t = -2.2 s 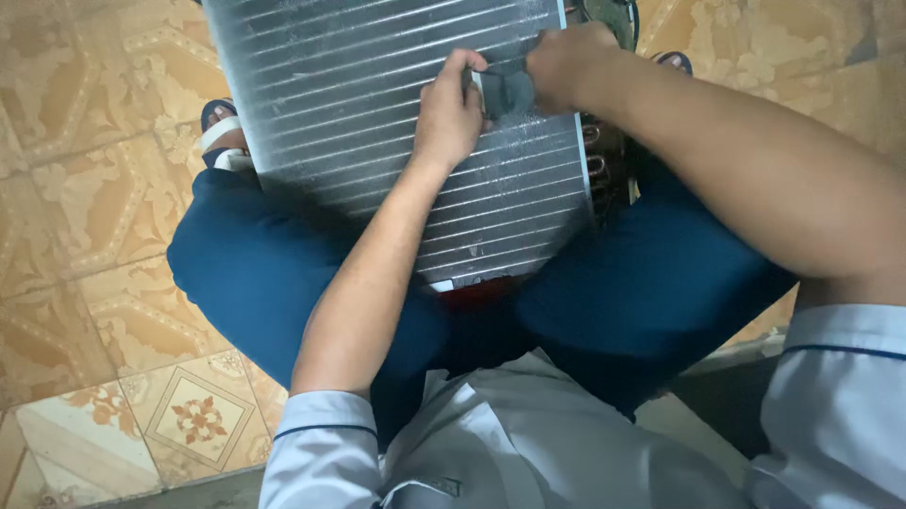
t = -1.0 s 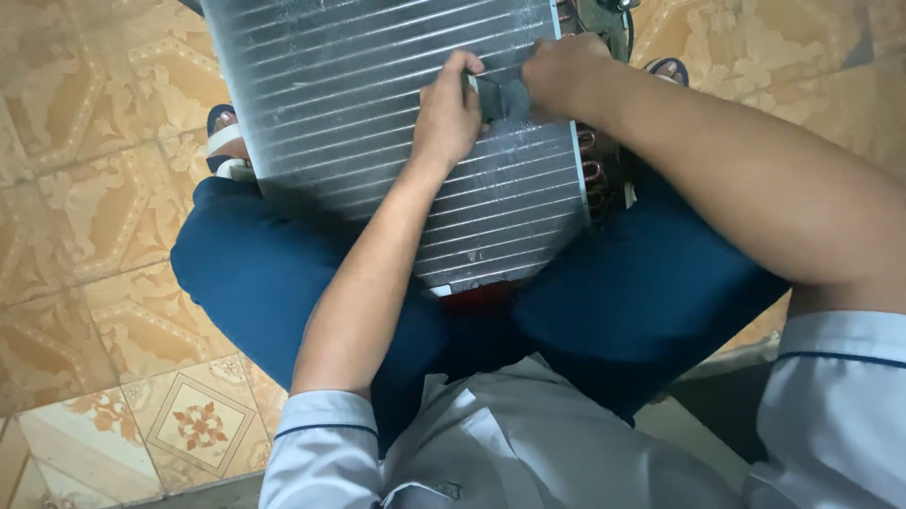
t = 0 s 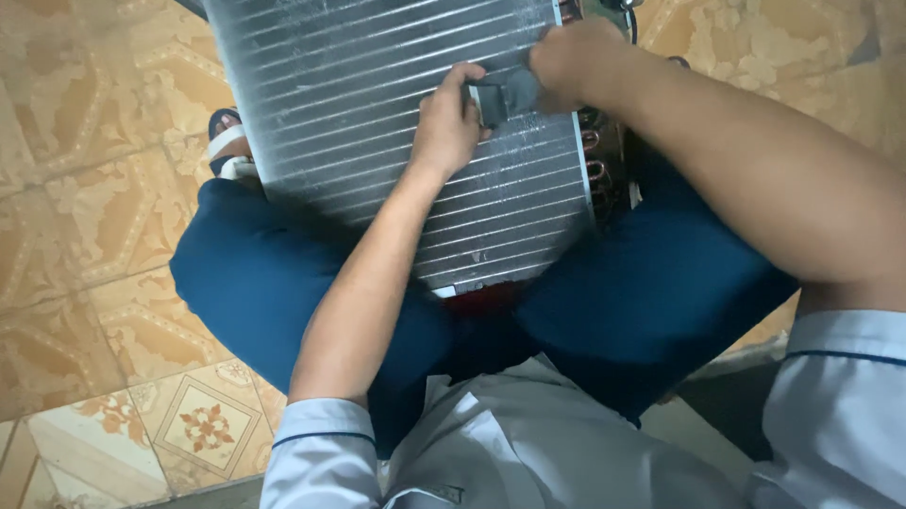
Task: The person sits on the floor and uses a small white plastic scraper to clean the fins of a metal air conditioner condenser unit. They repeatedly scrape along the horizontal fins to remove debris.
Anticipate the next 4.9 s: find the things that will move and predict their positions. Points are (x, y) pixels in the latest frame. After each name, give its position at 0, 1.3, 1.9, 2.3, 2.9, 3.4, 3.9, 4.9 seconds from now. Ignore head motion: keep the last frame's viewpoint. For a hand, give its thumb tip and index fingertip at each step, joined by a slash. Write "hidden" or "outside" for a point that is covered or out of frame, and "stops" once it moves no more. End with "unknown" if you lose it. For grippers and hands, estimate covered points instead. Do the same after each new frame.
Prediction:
flat metal fin scraper with white band: (487, 105) (489, 108) (491, 109) (491, 107) (481, 103) (458, 104) (459, 108) (486, 106)
grey metal fin scraper: (524, 89) (518, 99) (520, 101) (521, 100) (530, 106) (535, 104) (540, 116) (533, 90)
left hand: (471, 108)/(481, 74) (473, 100)/(481, 70) (471, 109)/(485, 74) (471, 103)/(483, 68) (468, 104)/(485, 68) (442, 128)/(461, 98) (429, 132)/(439, 131) (452, 130)/(461, 105)
right hand: (554, 101)/(560, 75) (552, 106)/(559, 92) (556, 105)/(561, 92) (559, 105)/(564, 95) (571, 115)/(575, 105) (571, 110)/(553, 100) (568, 110)/(550, 98) (561, 114)/(555, 72)

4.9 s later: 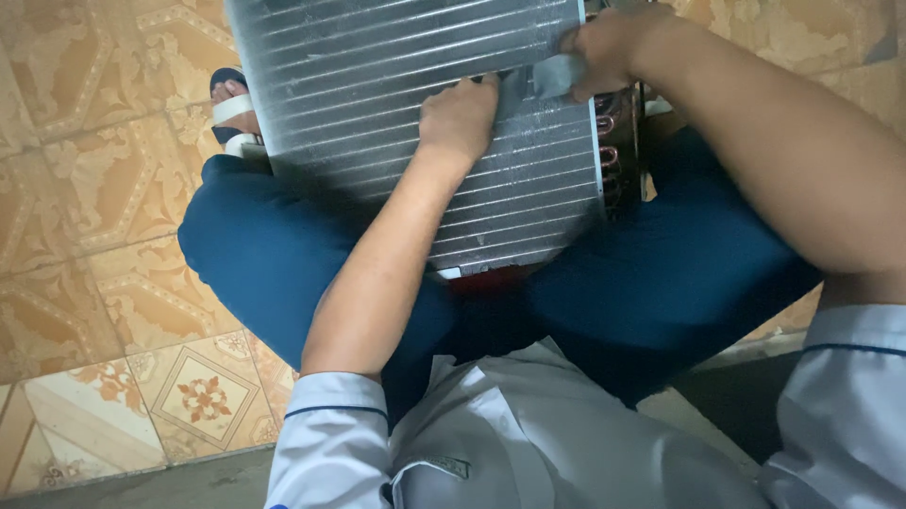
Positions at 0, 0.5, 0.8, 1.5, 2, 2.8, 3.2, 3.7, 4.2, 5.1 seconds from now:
flat metal fin scraper with white band: (507, 91) (510, 88) (510, 96) (515, 88) (518, 87) (502, 100) (476, 196) stops
grey metal fin scraper: (555, 76) (548, 78) (545, 82) (544, 82) (543, 83) (557, 64) (552, 69) (557, 78) (571, 76) (580, 77)
left hand: (470, 113)/(481, 88) (480, 118)/(502, 72) (485, 122)/(496, 107) (493, 116)/(491, 86) (499, 97)/(500, 80) (515, 145)/(506, 143) (532, 269)/(525, 277) (543, 271)/(541, 274) (545, 268)/(544, 270) (553, 264)/(553, 259)
right hand: (582, 103)/(578, 60) (576, 103)/(561, 54) (579, 102)/(570, 61) (569, 99)/(595, 80) (574, 105)/(594, 80) (583, 95)/(582, 50) (582, 94)/(579, 52) (581, 105)/(574, 56) (596, 104)/(593, 59) (609, 103)/(603, 65)

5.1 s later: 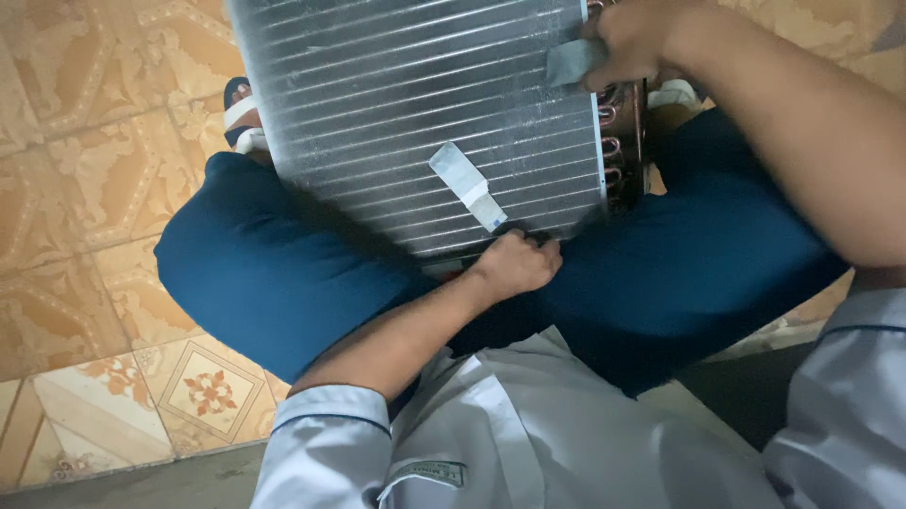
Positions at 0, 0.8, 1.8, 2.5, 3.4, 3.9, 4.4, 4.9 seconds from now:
right hand: (601, 88)/(595, 49) (601, 84)/(605, 53) (590, 85)/(580, 29) (589, 86)/(579, 35) (593, 89)/(582, 39) (589, 101)/(589, 48) (598, 88)/(607, 65) (591, 103)/(581, 52)

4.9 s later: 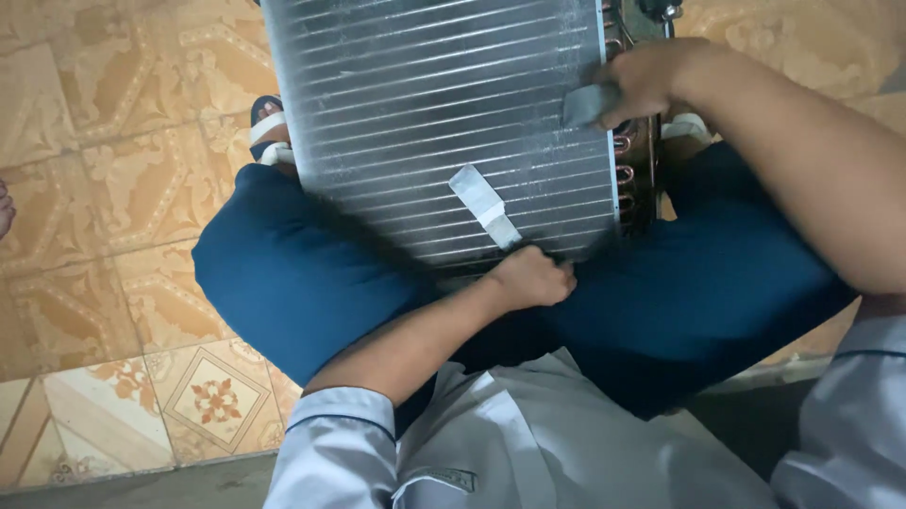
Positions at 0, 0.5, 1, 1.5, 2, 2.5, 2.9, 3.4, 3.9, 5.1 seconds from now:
flat metal fin scraper with white band: (484, 206) (484, 206) (484, 206) (484, 206) (478, 190) (465, 186) (470, 151) (467, 138) (504, 138) (506, 141)
grey metal fin scraper: (587, 105) (585, 102) (585, 106) (580, 104) (576, 105) (560, 107) (578, 114) (586, 130) (568, 134) (539, 155)
left hand: (561, 276)/(559, 276) (559, 276)/(558, 275) (554, 285)/(551, 283) (543, 269)/(539, 274) (504, 216)/(501, 185) (482, 211)/(489, 198) (465, 195)/(492, 141) (441, 167)/(449, 155) (473, 175)/(491, 144) (483, 173)/(480, 151)
right hand: (607, 132)/(599, 84) (612, 127)/(606, 87) (607, 131)/(608, 89) (604, 127)/(599, 81) (605, 132)/(591, 86) (590, 128)/(581, 92) (604, 137)/(598, 95) (607, 130)/(606, 119) (616, 132)/(596, 127) (550, 155)/(564, 162)

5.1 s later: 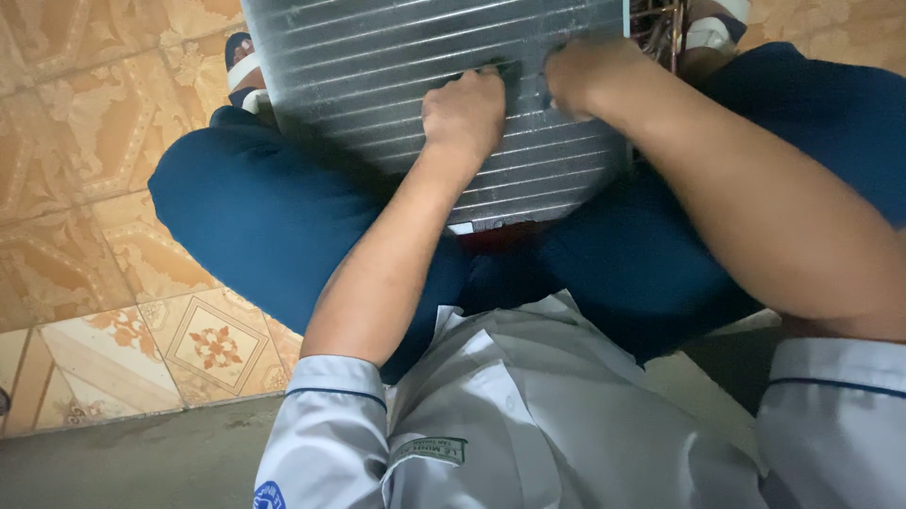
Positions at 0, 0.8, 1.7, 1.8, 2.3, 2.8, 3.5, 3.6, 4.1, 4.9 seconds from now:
flat metal fin scraper with white band: (507, 79) (520, 90) (522, 85) (522, 85) (523, 82) (517, 70) (528, 60) stops
grey metal fin scraper: (546, 93) (538, 89) (540, 83) (544, 82) (541, 83) (543, 72) (548, 57) stops
left hand: (481, 117)/(477, 89) (494, 118)/(490, 111) (489, 119)/(492, 115) (488, 120)/(490, 110) (486, 114)/(489, 110) (494, 107)/(493, 92) (498, 90)/(515, 47) (502, 83)/(516, 47) (498, 92)/(514, 68) (498, 90)/(518, 66)
right hand: (560, 93)/(575, 101) (551, 90)/(570, 104) (566, 88)/(575, 92) (569, 88)/(578, 90) (575, 85)/(579, 77) (576, 77)/(583, 80) (577, 64)/(586, 68) (582, 69)/(592, 65) (579, 61)/(582, 60) (578, 62)/(582, 60)

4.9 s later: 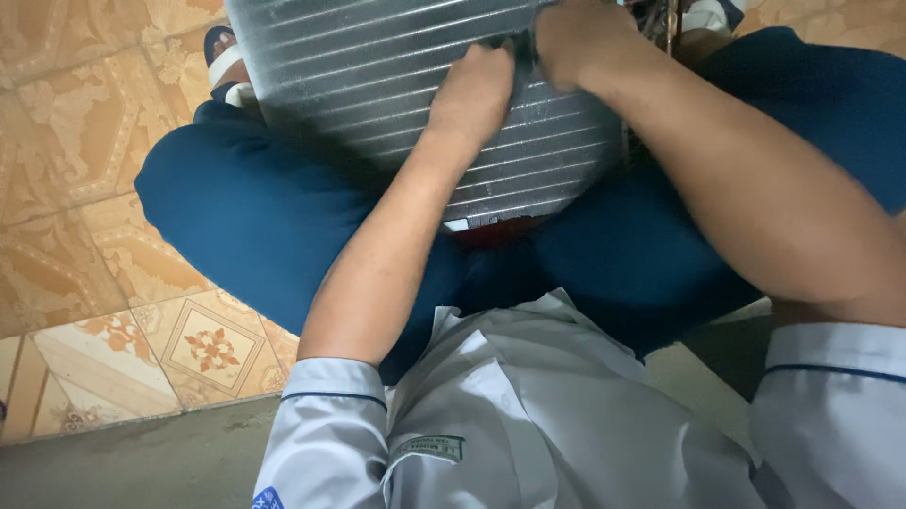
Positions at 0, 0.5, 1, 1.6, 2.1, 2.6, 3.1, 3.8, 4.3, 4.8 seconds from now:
left hand: (488, 83)/(508, 58) (480, 81)/(489, 75) (481, 83)/(500, 59) (483, 87)/(499, 66) (483, 88)/(495, 67) (478, 89)/(489, 66) (480, 87)/(494, 63) (481, 91)/(493, 75) (489, 80)/(496, 74) (481, 81)/(491, 80)
right hand: (569, 53)/(573, 51) (568, 56)/(572, 53) (567, 63)/(575, 61) (561, 63)/(565, 52) (569, 72)/(566, 65) (564, 57)/(570, 56) (565, 65)/(570, 58) (562, 62)/(563, 57) stops

